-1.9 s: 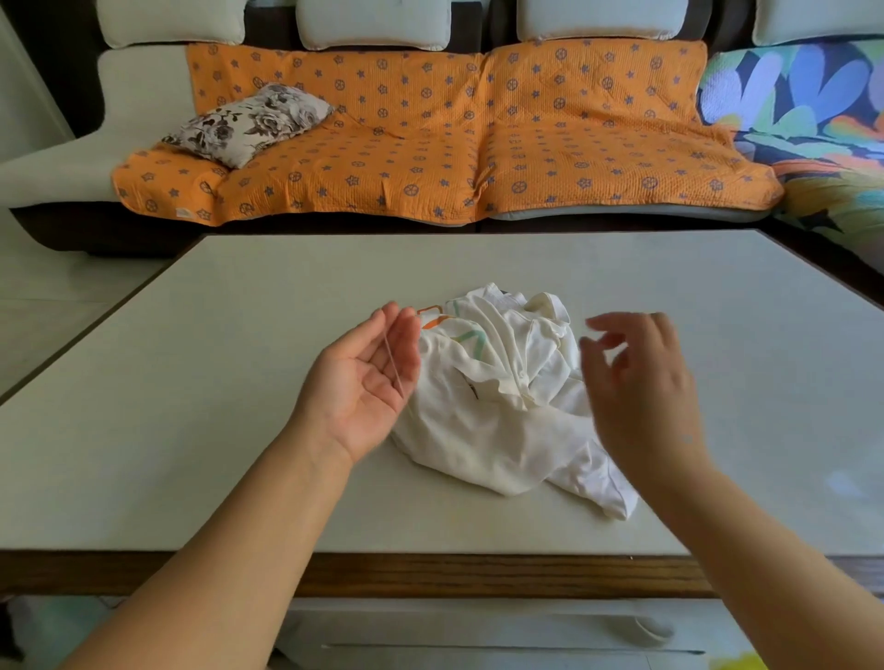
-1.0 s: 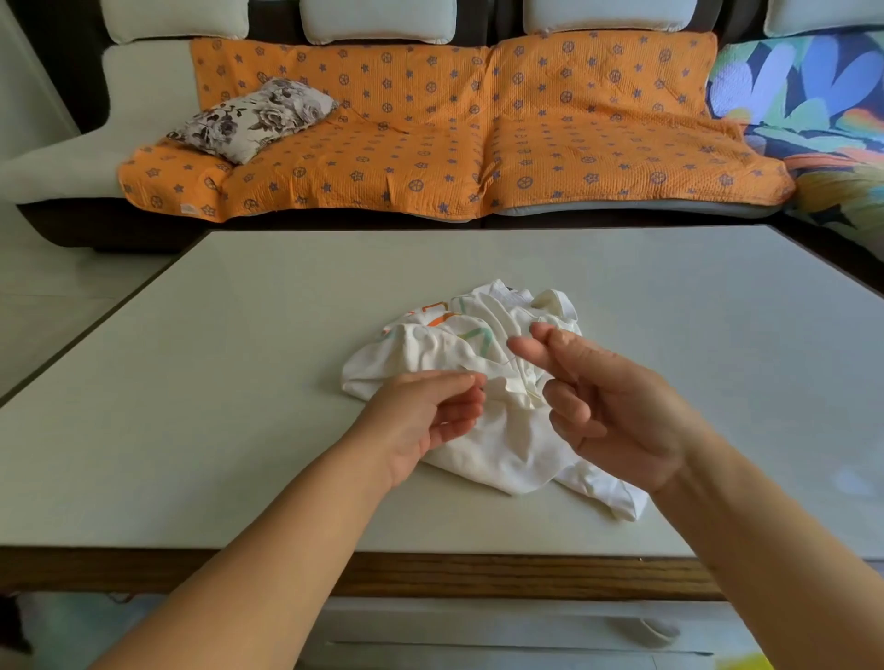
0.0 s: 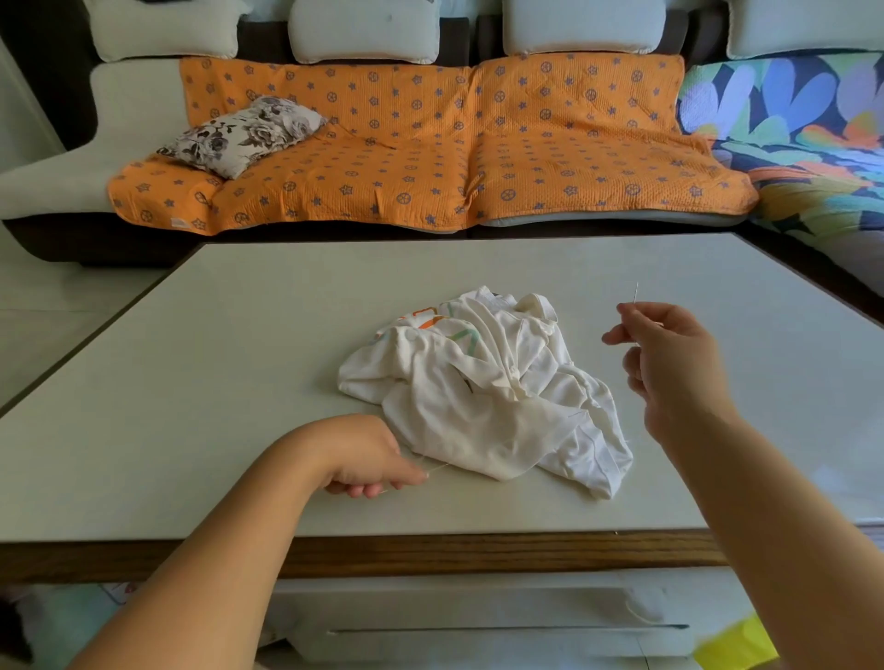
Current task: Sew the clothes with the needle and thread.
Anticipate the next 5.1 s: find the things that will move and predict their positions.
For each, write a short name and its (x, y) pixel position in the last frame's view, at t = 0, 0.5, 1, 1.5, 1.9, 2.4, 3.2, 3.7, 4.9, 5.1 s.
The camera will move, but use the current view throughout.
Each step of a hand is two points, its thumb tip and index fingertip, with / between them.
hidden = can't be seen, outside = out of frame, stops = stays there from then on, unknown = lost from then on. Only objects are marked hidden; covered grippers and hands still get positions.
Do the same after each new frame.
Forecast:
white printed T-shirt: (486, 390) (486, 390) (487, 380) (487, 371) (482, 373) (481, 374) (486, 375) stops
sewing needle with white thread: (637, 297) (541, 385) (536, 381) (556, 353) (548, 340) (540, 339) (525, 341) (509, 356) stops
left hand: (430, 472)/(396, 486) (466, 391)/(472, 388) (446, 369)/(461, 351) (434, 349)/(429, 354) (439, 386)/(427, 364) (501, 368)/(496, 370) (498, 361)/(507, 360) (504, 359)/(512, 365) (494, 356)/(502, 359) (493, 356)/(500, 358)
right hand: (627, 312)/(620, 314) (554, 376)/(550, 387) (554, 386)/(548, 399) (571, 353)/(563, 364) (562, 346)/(554, 354) (555, 345)/(546, 352) (531, 352)/(526, 352) (521, 365)/(516, 367) (538, 372)/(516, 366) (539, 371)/(519, 366)

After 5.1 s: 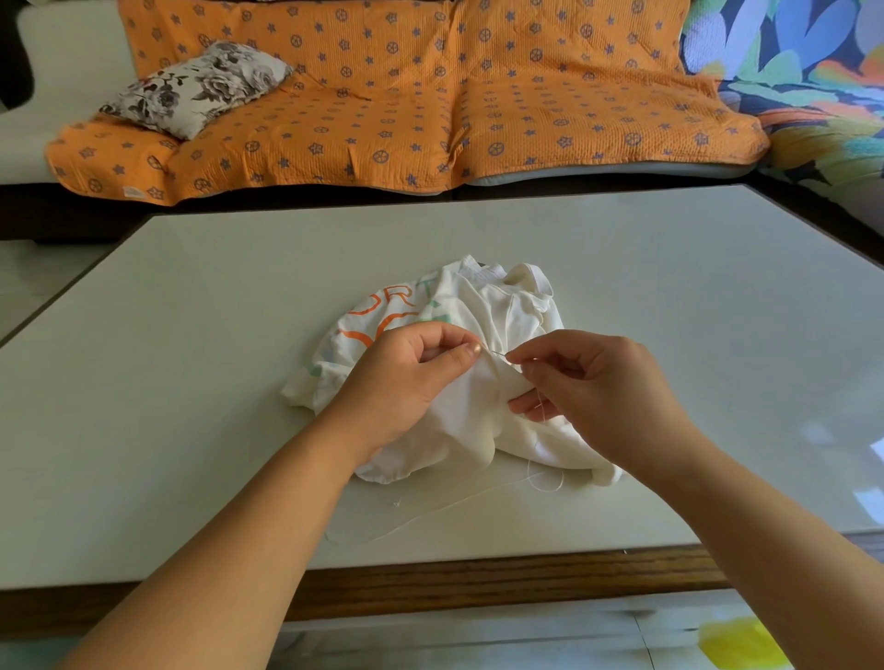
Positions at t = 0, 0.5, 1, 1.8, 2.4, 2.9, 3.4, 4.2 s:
sewing needle with white thread: (499, 355) (497, 358) (494, 367) (493, 360) (493, 362) (495, 366) (504, 359) (537, 301)
left hand: (476, 347)/(485, 351) (475, 347)/(483, 350) (478, 354)/(486, 352) (479, 354)/(489, 353) (477, 350)/(487, 352) (480, 363)/(491, 357) (493, 365)/(500, 363) (490, 363)/(492, 359)
right hand: (532, 365)/(507, 361) (533, 368)/(508, 364) (531, 375)/(505, 375) (526, 377)/(501, 373) (529, 380)/(503, 377) (521, 376)/(503, 381) (520, 369)/(510, 378) (555, 297)/(544, 309)

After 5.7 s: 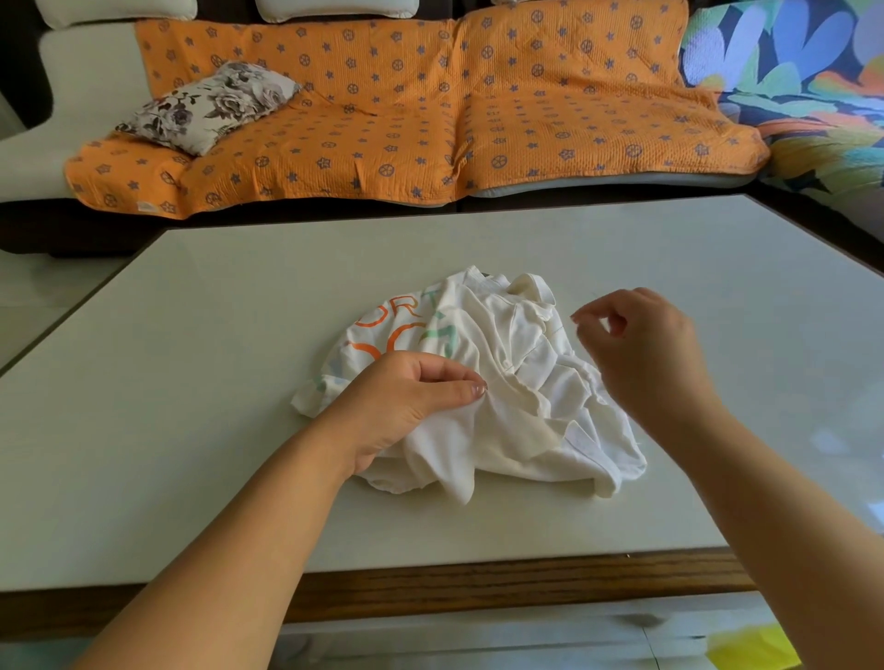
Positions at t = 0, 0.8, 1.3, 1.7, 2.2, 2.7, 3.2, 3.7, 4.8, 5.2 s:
sewing needle with white thread: (573, 316) (566, 330) (490, 381) (502, 380) (513, 363) (493, 387) (486, 388) (491, 377) (514, 373) (485, 389)
right hand: (590, 315)/(575, 323) (582, 323)/(570, 332) (504, 383)/(488, 387) (514, 374)/(511, 386) (522, 364)/(540, 392) (500, 388)/(495, 397) (491, 394)/(483, 394) (506, 384)/(493, 382) (528, 373)/(520, 362) (517, 410)/(488, 408)

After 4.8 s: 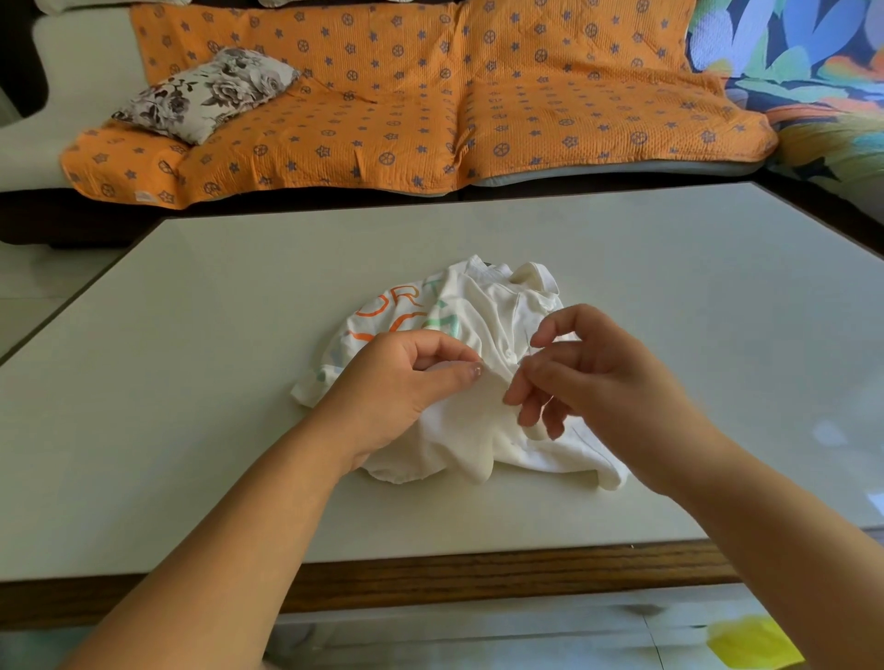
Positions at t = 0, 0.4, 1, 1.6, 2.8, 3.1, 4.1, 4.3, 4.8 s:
sewing needle with white thread: (518, 363) (489, 380) (483, 376) (500, 374) (583, 282) (590, 291) (538, 344) (514, 385) (503, 398)
left hand: (478, 369)/(481, 364) (479, 370)/(481, 365) (477, 367)/(481, 366) (496, 371)/(501, 369) (494, 390)/(505, 384) (493, 398)/(504, 395) stops
right hand: (532, 363)/(525, 352) (521, 401)/(491, 398) (521, 401)/(482, 392) (511, 381)/(507, 394) (583, 293)/(576, 289) (590, 291)/(577, 272) (545, 351)/(519, 356) (527, 379)/(493, 372) (506, 396)/(510, 404)

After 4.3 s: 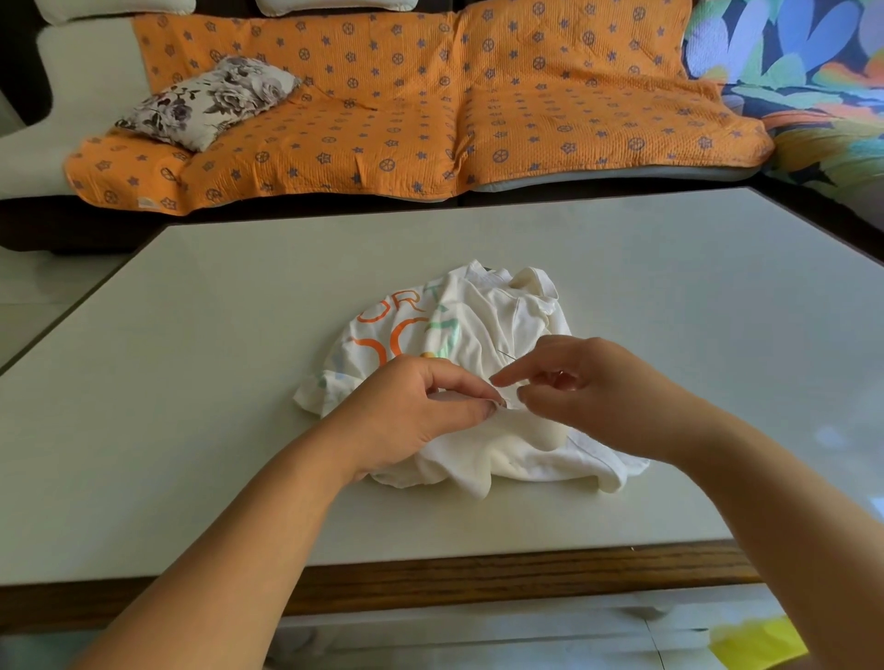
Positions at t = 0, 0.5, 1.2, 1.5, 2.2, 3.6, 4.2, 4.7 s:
sewing needle with white thread: (514, 388) (503, 401) (557, 319) (493, 390) (494, 380) (499, 399) (492, 387) (491, 378)
left hand: (495, 408)/(511, 402) (493, 407)/(506, 404) (492, 404)/(503, 399) (493, 397)/(503, 390) (477, 389)/(486, 384) (480, 390)/(488, 387) (492, 394)/(499, 386) (495, 388)/(497, 385)
right hand: (526, 383)/(493, 376) (505, 399)/(510, 407) (571, 317)/(554, 333) (488, 405)/(480, 382) (512, 376)/(488, 376) (529, 408)/(517, 408) (511, 397)/(501, 399) (502, 393)/(488, 380)

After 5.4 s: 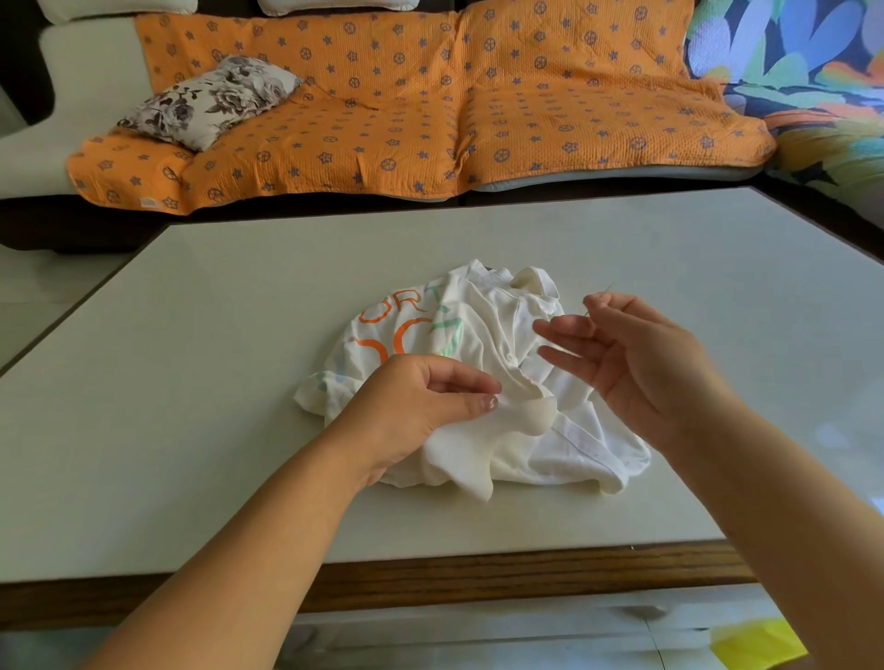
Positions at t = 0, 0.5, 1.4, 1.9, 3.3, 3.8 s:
sewing needle with white thread: (605, 293) (594, 302) (527, 361) (564, 342) (505, 380) (503, 381)
left hand: (493, 401)/(500, 387) (481, 395)/(485, 372) (483, 404)/(490, 376) (484, 404)/(492, 376) (489, 382)/(488, 381) (480, 392)/(480, 383)
right hand: (589, 307)/(590, 306) (604, 307)/(596, 316) (550, 359)/(547, 372) (584, 333)/(584, 358) (509, 390)/(510, 398) (510, 387)/(510, 394)

